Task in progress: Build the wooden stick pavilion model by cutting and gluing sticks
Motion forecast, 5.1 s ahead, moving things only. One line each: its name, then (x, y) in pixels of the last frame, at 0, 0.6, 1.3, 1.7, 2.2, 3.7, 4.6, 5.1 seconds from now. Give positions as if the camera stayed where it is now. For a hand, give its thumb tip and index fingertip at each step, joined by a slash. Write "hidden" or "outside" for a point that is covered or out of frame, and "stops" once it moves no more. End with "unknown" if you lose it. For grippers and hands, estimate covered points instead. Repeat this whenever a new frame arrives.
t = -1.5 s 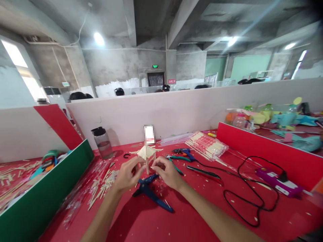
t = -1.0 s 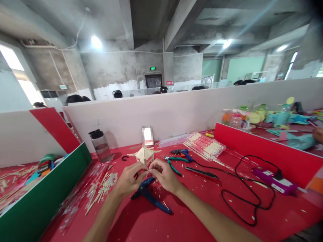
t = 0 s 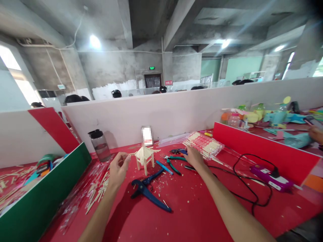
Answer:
blue hot glue gun: (181, 151) (182, 152) (183, 140) (174, 143) (163, 159) (161, 162) (161, 159) (163, 159)
short wooden stick piece: (128, 156) (140, 168) (143, 168) stops
left hand: (130, 158)/(129, 160) (145, 171)/(143, 173) (149, 172)/(146, 175) stops
right hand: (185, 154)/(186, 151) (187, 154)/(188, 152) (188, 146)/(186, 143) (174, 151)/(176, 153) (159, 162)/(163, 164) (157, 165)/(164, 167) (158, 163)/(162, 164) (160, 160)/(162, 163)

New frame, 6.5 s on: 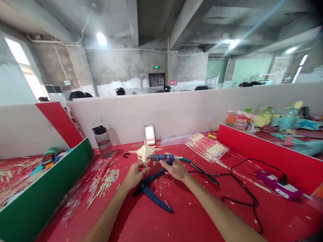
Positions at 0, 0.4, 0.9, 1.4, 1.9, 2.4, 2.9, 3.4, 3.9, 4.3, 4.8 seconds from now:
blue hot glue gun: (165, 159) (165, 158) (165, 160) (166, 160) (166, 161) (166, 161) (166, 160) (167, 160) (177, 151) (176, 157) (172, 159)
right hand: (161, 160)/(163, 163) (161, 160)/(163, 163) (160, 162)/(166, 165) (162, 163)/(166, 164) (160, 163)/(166, 166) (161, 163)/(167, 166) (161, 163)/(168, 166) (162, 163)/(167, 165) (180, 151)/(173, 161) (183, 167)/(177, 165) (184, 169)/(175, 166)

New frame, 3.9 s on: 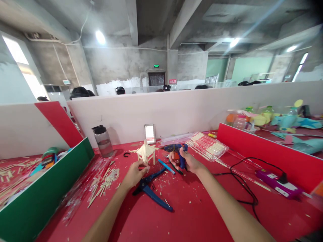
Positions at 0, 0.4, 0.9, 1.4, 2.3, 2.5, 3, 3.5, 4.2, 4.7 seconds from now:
blue hot glue gun: (177, 150) (176, 156) (172, 158) (167, 157) (166, 156) (172, 148) (179, 145) (185, 148) (187, 151) (187, 151)
short wooden stick piece: (145, 164) (141, 166) (141, 165) (139, 166) (138, 168) (137, 167) (136, 164) (136, 164) (137, 166) (144, 169)
left hand: (150, 167)/(148, 170) (144, 169)/(142, 172) (143, 167)/(141, 170) (140, 170)/(139, 171) (140, 172)/(137, 174) (139, 171)/(136, 174) (137, 166)/(135, 168) (138, 165)/(136, 168) (139, 167)/(137, 170) (146, 172)/(144, 174)
right hand: (180, 150)/(172, 160) (183, 166)/(177, 164) (184, 168)/(174, 165) (173, 165)/(169, 164) (175, 165)/(169, 164) (179, 157)/(173, 158) (181, 156)/(182, 155) (188, 153)/(190, 150) (171, 153)/(169, 153) (147, 174)/(146, 174)

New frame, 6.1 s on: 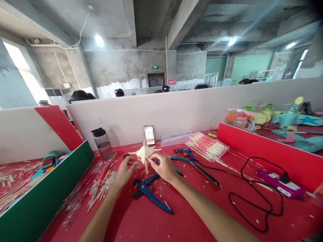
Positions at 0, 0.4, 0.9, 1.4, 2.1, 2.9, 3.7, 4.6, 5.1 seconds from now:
left hand: (138, 161)/(136, 162) (140, 163)/(139, 159) (142, 165)/(142, 163) stops

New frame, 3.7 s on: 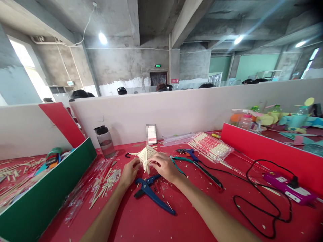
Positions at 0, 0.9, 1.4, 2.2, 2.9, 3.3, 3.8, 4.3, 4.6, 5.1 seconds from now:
right hand: (150, 164)/(148, 162) (153, 165)/(147, 164) (153, 165)/(147, 163) (152, 165)/(151, 164) (153, 164)/(151, 164) (153, 164)/(151, 164) (153, 163)/(152, 162) (155, 162)/(152, 161) stops

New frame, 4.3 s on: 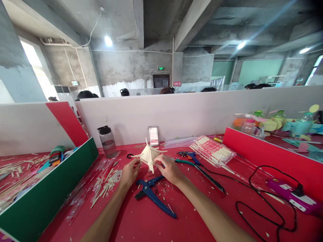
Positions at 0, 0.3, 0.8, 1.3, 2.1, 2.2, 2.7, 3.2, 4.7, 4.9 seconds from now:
left hand: (141, 163)/(143, 162) (142, 165)/(144, 164) (142, 165)/(143, 165) (142, 165)/(143, 164) (142, 165)/(145, 163) (143, 165)/(145, 163) (142, 164)/(143, 164) (142, 164)/(143, 162) (135, 166)/(139, 161) (121, 167)/(124, 165)
right hand: (157, 164)/(154, 162) (157, 164)/(153, 161) (158, 162)/(153, 159) (156, 166)/(156, 166) (154, 168)/(155, 168) (155, 167)/(156, 168) (159, 165)/(158, 165) (158, 167)/(156, 167) (163, 164)/(160, 166) (168, 162)/(162, 163)

